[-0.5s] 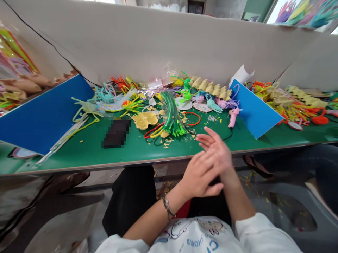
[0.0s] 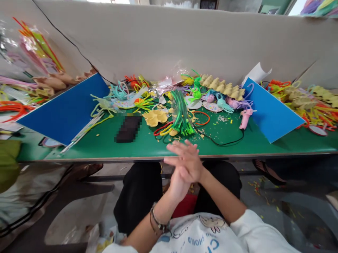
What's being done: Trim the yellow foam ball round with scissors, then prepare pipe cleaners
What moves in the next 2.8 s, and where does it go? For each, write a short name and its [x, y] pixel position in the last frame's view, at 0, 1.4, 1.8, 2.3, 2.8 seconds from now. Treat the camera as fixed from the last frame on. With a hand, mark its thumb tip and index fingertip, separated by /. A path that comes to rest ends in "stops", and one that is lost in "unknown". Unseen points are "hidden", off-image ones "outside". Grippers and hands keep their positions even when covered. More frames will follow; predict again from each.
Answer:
left hand: [178, 161]/[190, 145] [187, 127]/[187, 118] [188, 121]/[188, 115] [185, 117]/[190, 115] [177, 120]/[188, 123]
right hand: [183, 163]/[169, 152] [195, 128]/[191, 128] [192, 131]/[188, 127] [198, 125]/[193, 124] [197, 128]/[192, 127]

